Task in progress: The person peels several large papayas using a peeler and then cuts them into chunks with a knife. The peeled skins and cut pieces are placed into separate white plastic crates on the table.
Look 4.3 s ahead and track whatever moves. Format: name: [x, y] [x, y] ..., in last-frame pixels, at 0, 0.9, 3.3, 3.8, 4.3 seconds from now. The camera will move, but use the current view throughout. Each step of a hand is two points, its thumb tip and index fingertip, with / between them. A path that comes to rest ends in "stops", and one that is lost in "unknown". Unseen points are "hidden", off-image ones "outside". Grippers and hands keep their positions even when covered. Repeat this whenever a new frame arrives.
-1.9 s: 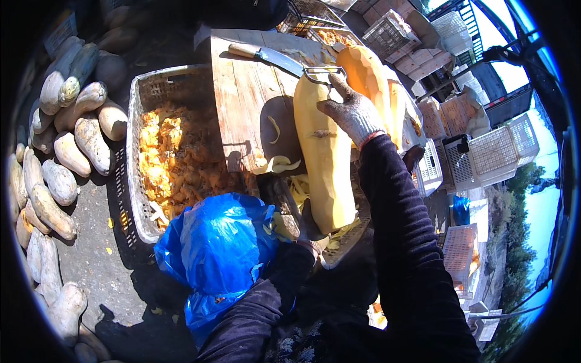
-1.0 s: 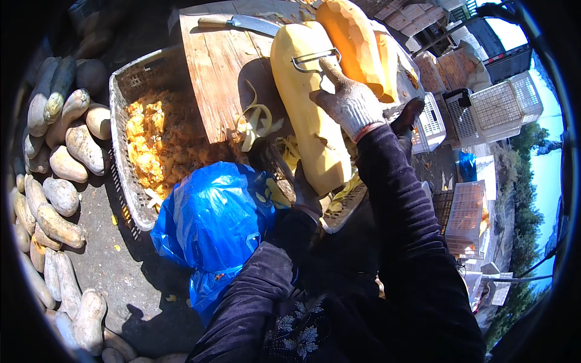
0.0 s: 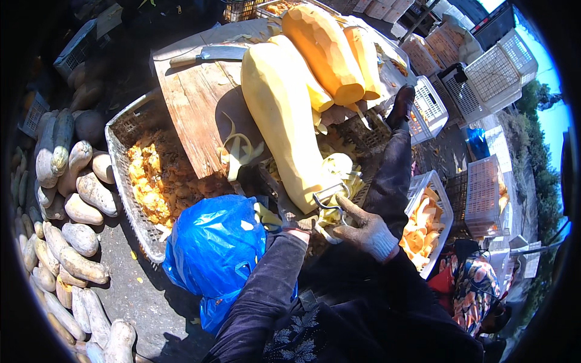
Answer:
long pale yellow peeled papaya: [282, 123] [259, 121] hidden hidden [270, 126]
metal Y-shaped peeler: [330, 200] [330, 184] [310, 176] [314, 152] [303, 161]
left hand: [286, 179]/[302, 169] [201, 187]/[216, 177] unknown
right hand: [337, 235]/[338, 204] [330, 216]/[334, 189] [310, 205]/[315, 178] [309, 190]/[315, 163] [297, 197]/[305, 168]

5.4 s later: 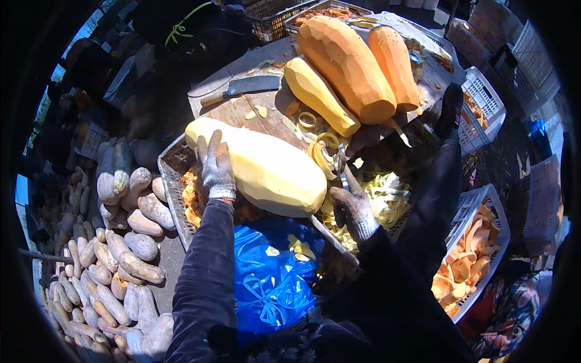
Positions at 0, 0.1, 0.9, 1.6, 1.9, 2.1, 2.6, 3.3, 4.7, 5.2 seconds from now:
long pale yellow peeled papaya: [259, 167] [257, 166] [259, 155] [260, 150] [260, 150] [260, 150] [260, 150] [260, 150] [256, 152] [270, 170]
metal Y-shaped peeler: [341, 163] [326, 166] [316, 120] [320, 122] [350, 123] [427, 110] [414, 81] [419, 82] stops
broad knife with wooden handle: [245, 87] [245, 87] [245, 87] [232, 90] [208, 112] [172, 117] [146, 164] [357, 148] [345, 196] [327, 122]
left hand: [224, 146]/[223, 133] [224, 143]/[220, 130] [237, 116]/[234, 108] [215, 109]/[208, 108] [196, 128]/[196, 131] [161, 146]/[166, 148] [141, 210]/[149, 213] [344, 219]/[331, 202] [258, 167]/[235, 138] [239, 178]/[226, 150]
right hand: [333, 195]/[341, 171] [322, 193]/[330, 171] [314, 152]/[327, 124] [318, 166]/[320, 129] [344, 159]/[357, 131] [412, 125]/[428, 113] [418, 83]/[421, 75] [365, 217]/[358, 173] [340, 230]/[338, 216] [336, 165]/[341, 139]

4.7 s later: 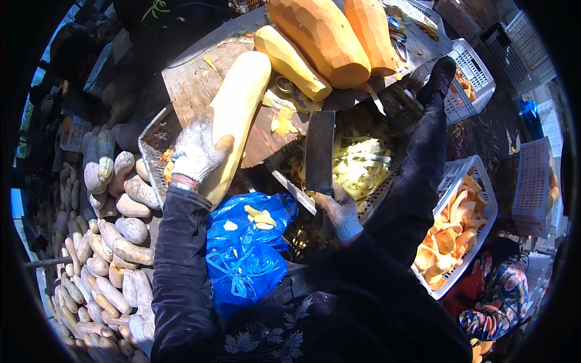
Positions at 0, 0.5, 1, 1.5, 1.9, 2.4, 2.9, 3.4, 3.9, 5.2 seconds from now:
long pale yellow peeled papaya: [227, 123] [240, 139] [237, 145] [233, 150] [228, 137] [223, 136] [225, 143] [221, 136] [223, 146] [251, 139]
broad knife with wooden handle: [320, 162] [295, 87] [298, 71] [295, 95] [291, 87] [298, 88] [286, 93] [293, 100] [321, 32] [275, 99]
small rounded papaya end piece: hidden hidden hidden hidden [292, 80] [292, 80] [292, 80] [305, 82] [288, 81] hidden
left hand: [230, 137]/[206, 111] [210, 149]/[195, 123] [159, 179]/[172, 167] [157, 180]/[169, 170] [152, 172]/[163, 161] [150, 161]/[158, 153] [156, 165]/[162, 158] [152, 159]/[161, 154] [151, 169]/[159, 160] [257, 46]/[240, 33]
right hand: [315, 196]/[314, 182] [307, 130]/[312, 104] [317, 116]/[316, 86] [311, 129]/[314, 127] [306, 118]/[314, 114] [316, 125]/[316, 122] [301, 119]/[307, 112] [311, 127]/[310, 133] [305, 102]/[303, 94] [298, 127]/[310, 131]

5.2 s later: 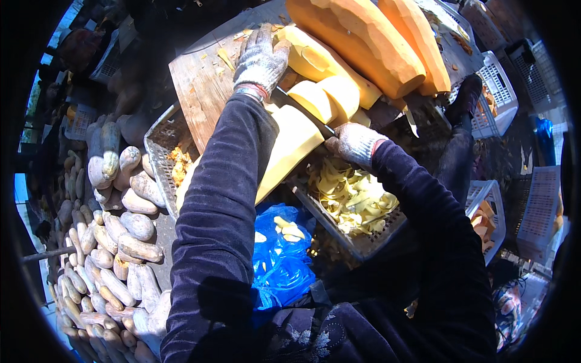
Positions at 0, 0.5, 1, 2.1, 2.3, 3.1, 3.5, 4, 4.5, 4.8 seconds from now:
long pale yellow peeled papaya: [272, 152] [246, 164] [261, 162] [270, 152] [265, 160] [259, 154] [257, 151] [271, 159] [271, 159] [252, 162]
broad knife with wooden handle: [304, 111] [303, 107] [319, 119] [293, 104] [294, 103] [309, 102] [335, 42] [303, 120] [298, 116] [302, 109]
small round papaya slice: [340, 98] [332, 102] [362, 112] stops
thick round papaya slice: [310, 100] [306, 98] [314, 84] stops
round papaya slice: hidden hidden [310, 103] [310, 103] [310, 103] [327, 101] [337, 117] [337, 117] [337, 117] [349, 113]
left hand: [285, 44]/[264, 26] [175, 188]/[185, 175] [184, 174]/[193, 167] [266, 65]/[251, 58] [256, 146]/[238, 122] [231, 148]/[209, 135] [232, 146]/[206, 139] [273, 80]/[251, 60] [281, 67]/[264, 52] [208, 129]/[208, 123]
right hand: [327, 144]/[338, 148] [329, 140]/[335, 135] [338, 159]/[345, 153] [321, 135]/[332, 133] [322, 132]/[334, 132] [326, 151]/[323, 141] [343, 96]/[337, 97] [322, 151]/[332, 148] [312, 146]/[320, 151] [317, 144]/[323, 148]

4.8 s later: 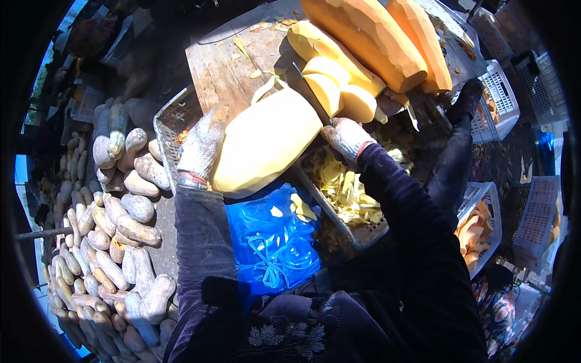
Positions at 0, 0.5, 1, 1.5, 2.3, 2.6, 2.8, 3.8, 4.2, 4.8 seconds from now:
long pale yellow peeled papaya: [263, 143] [264, 143] [269, 144] [269, 144] [227, 139] [224, 102] [242, 89] [257, 76] [261, 78] [263, 75]
broad knife with wooden handle: [313, 98] [364, 33] [308, 119] [299, 110] [283, 108] [294, 91] [305, 100] [284, 126] [318, 196] [379, 208]
round papaya slice: [357, 103] [367, 155] stops
left hand: [224, 107]/[224, 104] [203, 153]/[215, 144] [313, 47]/[299, 35] [241, 53]/[229, 50] [203, 167]/[199, 151] [179, 119]/[188, 108] [181, 101]/[198, 97] [217, 30]/[223, 27] [240, 43]/[231, 31] [333, 125]/[308, 98]
right hand: [325, 130]/[331, 136] [346, 93]/[341, 91] [321, 148]/[332, 145] [320, 140]/[326, 150] [291, 145]/[295, 139] [286, 131]/[287, 129] [299, 135]/[301, 137] [277, 132]/[275, 142] [324, 224]/[321, 229] [371, 226]/[367, 232]

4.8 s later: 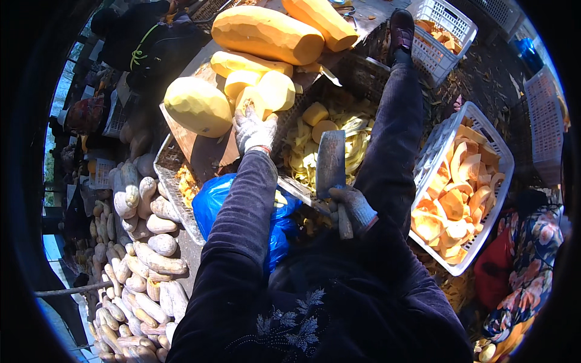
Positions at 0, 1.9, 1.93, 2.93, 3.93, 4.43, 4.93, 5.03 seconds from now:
broad knife with wooden handle: [331, 171] [365, 145] [373, 136] [324, 117] [248, 98] [223, 101] [271, 107] [275, 101]
round papaya slice with seedy centre: [251, 104] [459, 252] stops
left hand: [273, 118]/[246, 105] [449, 245]/[462, 221] [438, 233]/[452, 209] [304, 188]/[322, 174] [234, 162]/[260, 142] [219, 160]/[233, 141] [259, 187]/[284, 159] [263, 183]/[284, 157]
right hand: [330, 190]/[330, 197] [341, 171]/[332, 170] [351, 170]/[339, 166] [471, 232]/[477, 228] [481, 231]/[492, 225] [482, 237]/[486, 232] [468, 229]/[471, 225] [469, 232]/[474, 226]

